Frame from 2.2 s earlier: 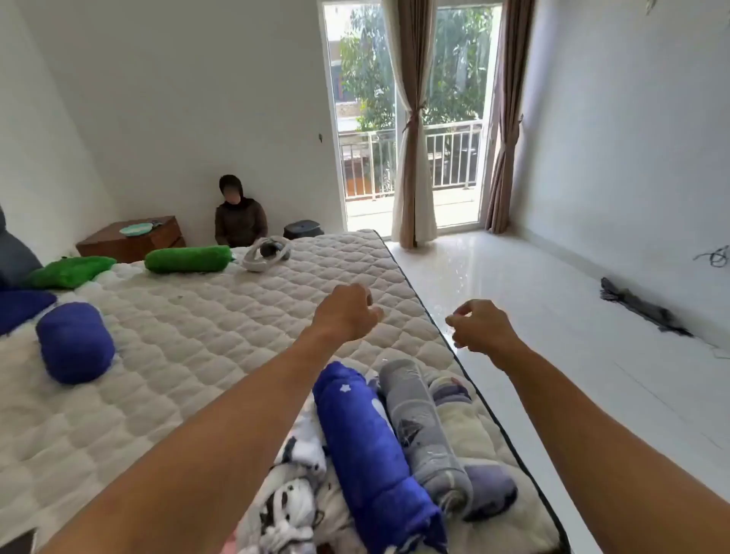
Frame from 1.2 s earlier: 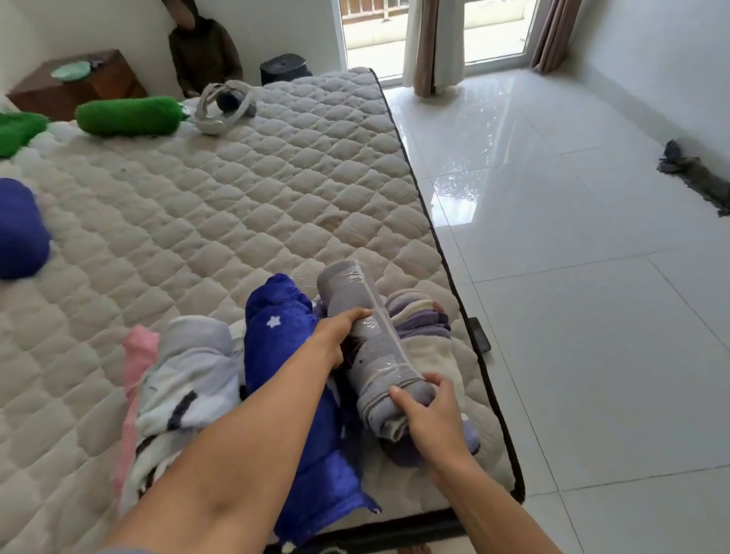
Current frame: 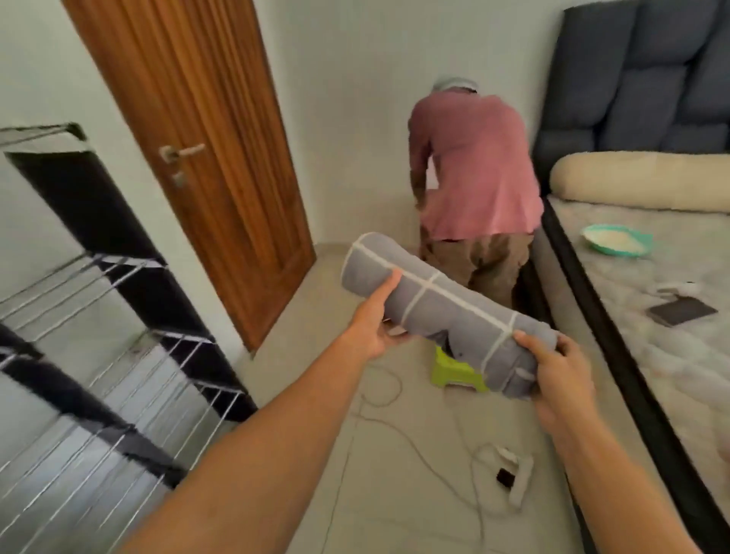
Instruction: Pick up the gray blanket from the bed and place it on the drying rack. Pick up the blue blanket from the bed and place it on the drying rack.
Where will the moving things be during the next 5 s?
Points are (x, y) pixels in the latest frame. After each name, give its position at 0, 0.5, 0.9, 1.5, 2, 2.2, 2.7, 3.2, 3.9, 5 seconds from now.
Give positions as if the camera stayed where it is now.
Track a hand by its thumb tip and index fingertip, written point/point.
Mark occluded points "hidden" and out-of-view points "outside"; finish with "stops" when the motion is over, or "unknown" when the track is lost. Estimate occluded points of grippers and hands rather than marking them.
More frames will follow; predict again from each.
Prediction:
gray checked rolled blanket: (445, 314) (226, 274) (143, 244) (101, 233) (92, 237) stops
bright blue rolled blanket with star: outside outside outside outside outside outside outside outside outside (696, 349)
left hand: (403, 272)/(400, 287) (180, 256)/(172, 278) (107, 228)/(98, 251) (88, 227)/(74, 240) (161, 200)/(163, 207) (272, 236)/(272, 237) (652, 423)/(638, 417) outside outside (639, 310)/(621, 296)
right hand: (513, 329)/(528, 327) (267, 261)/(288, 256) (182, 233)/(200, 226) (126, 238)/(139, 223) (206, 242)/(216, 237) (298, 262)/(306, 257) outside outside outside outside

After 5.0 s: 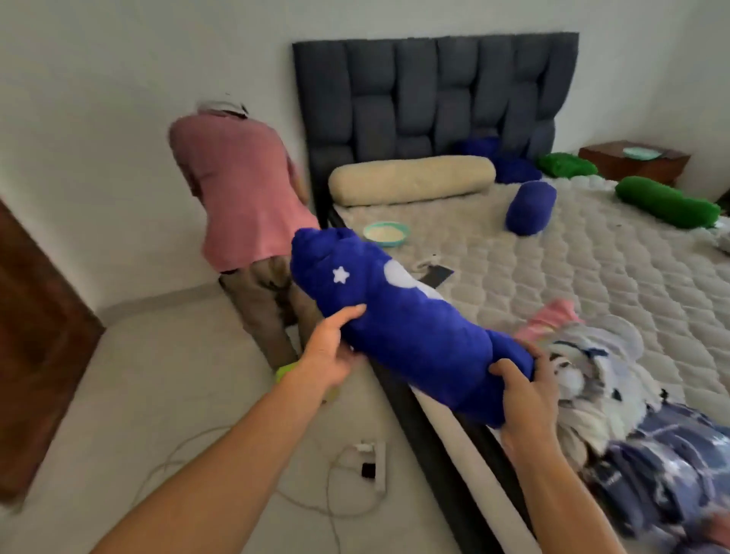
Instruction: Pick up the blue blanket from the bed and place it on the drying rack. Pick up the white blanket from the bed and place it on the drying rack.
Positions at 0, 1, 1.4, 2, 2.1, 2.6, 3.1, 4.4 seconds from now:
bright blue rolled blanket with star: (411, 328) outside outside outside outside hidden hidden hidden
grayish white panda-print rolled blanket: (593, 360) (593, 360) (593, 360) (593, 360) (593, 360) (593, 360) (593, 360) (576, 370)
left hand: (368, 311)/(360, 299) outside outside outside outside (201, 394)/(202, 396) (511, 383)/(503, 383) (627, 343)/(599, 344)
right hand: (491, 365)/(506, 338) outside outside outside outside (258, 436)/(262, 427) (580, 452)/(573, 448) (564, 374)/(561, 374)

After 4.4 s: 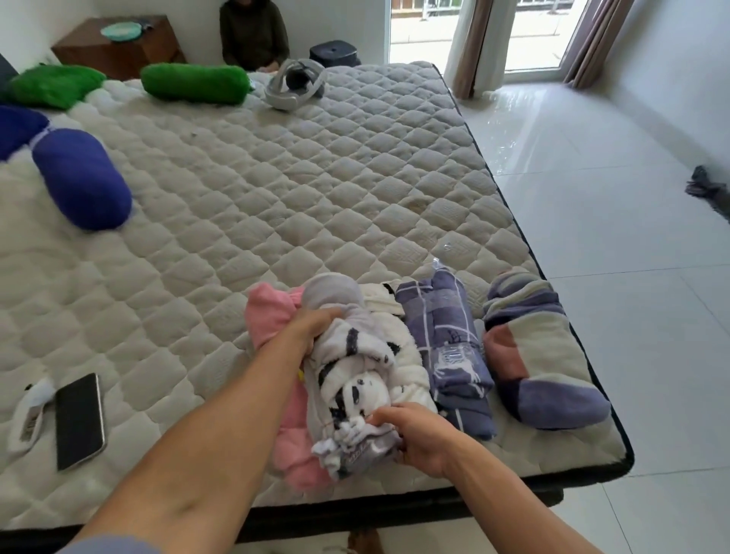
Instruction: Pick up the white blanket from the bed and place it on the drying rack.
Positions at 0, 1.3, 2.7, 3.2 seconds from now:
grayish white panda-print rolled blanket: (348, 371) outside hidden hidden
left hand: (354, 307)/(330, 320) outside unknown
right hand: (367, 424)/(364, 424) outside unknown

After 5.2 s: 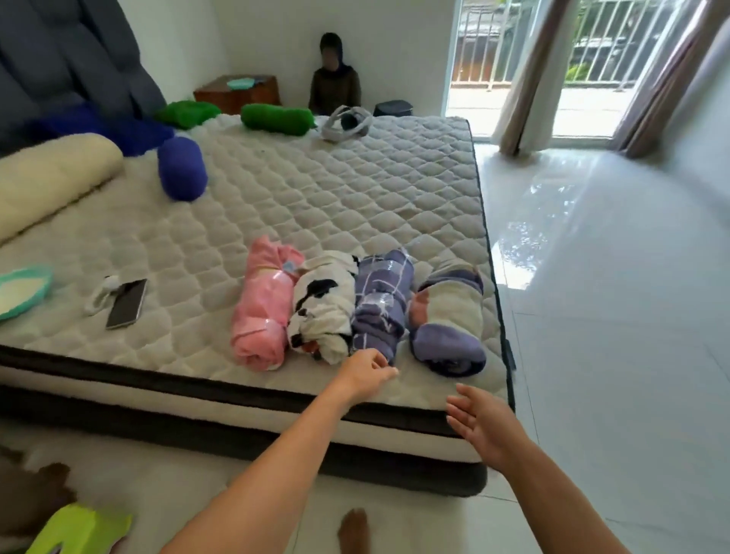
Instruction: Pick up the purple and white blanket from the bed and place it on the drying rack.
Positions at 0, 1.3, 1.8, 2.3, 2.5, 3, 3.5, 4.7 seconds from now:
purple and white rolled blanket: (448, 320) (452, 289) (368, 354) hidden hidden hidden hidden hidden
left hand: (398, 369)/(389, 372) (433, 280)/(428, 282) (327, 378)/(323, 364) unknown
right hand: (460, 389)/(451, 386) (486, 335)/(481, 335) (416, 348)/(411, 345) outside unknown

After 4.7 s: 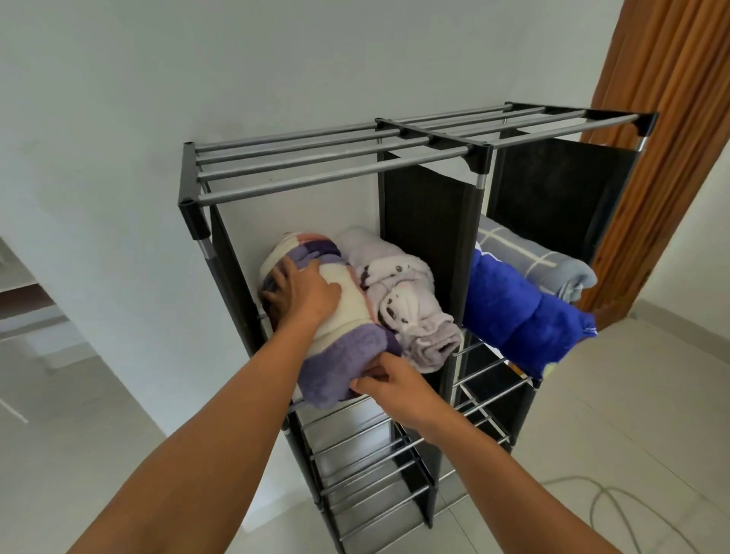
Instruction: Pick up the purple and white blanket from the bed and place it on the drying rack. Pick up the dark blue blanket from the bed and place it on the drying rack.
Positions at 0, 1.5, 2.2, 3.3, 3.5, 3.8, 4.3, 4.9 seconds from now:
purple and white rolled blanket: (333, 318) hidden hidden hidden hidden hidden hidden (310, 326)

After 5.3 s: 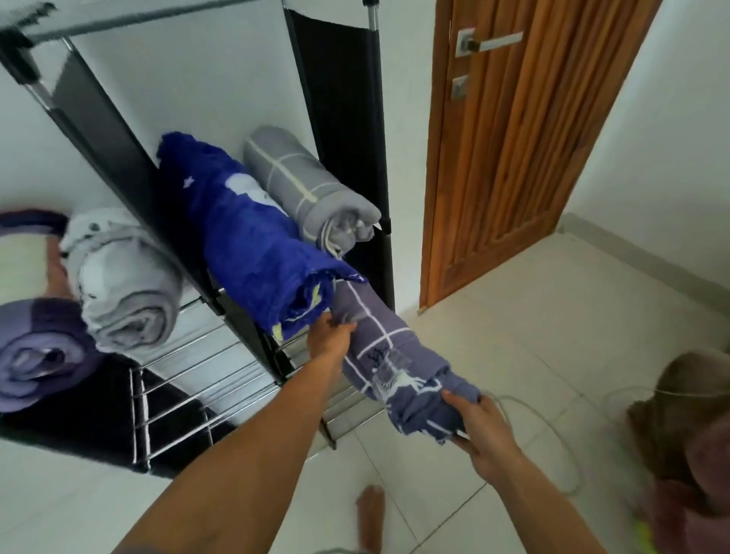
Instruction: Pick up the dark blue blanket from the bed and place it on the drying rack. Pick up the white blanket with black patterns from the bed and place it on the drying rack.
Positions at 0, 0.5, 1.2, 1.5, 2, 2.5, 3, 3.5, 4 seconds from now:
dark blue checked rolled blanket: (394, 360) (372, 317) (360, 298) (370, 301) (356, 305) stops
left hand: (358, 324)/(344, 319) (355, 293)/(341, 290) (359, 291)/(347, 297) (370, 309)/(343, 297) (549, 432)/(524, 402) outside unknown
right hand: (443, 392)/(448, 386) (396, 343)/(400, 341) (376, 329)/(376, 322) (393, 336)/(407, 332) (603, 496)/(602, 483) unknown

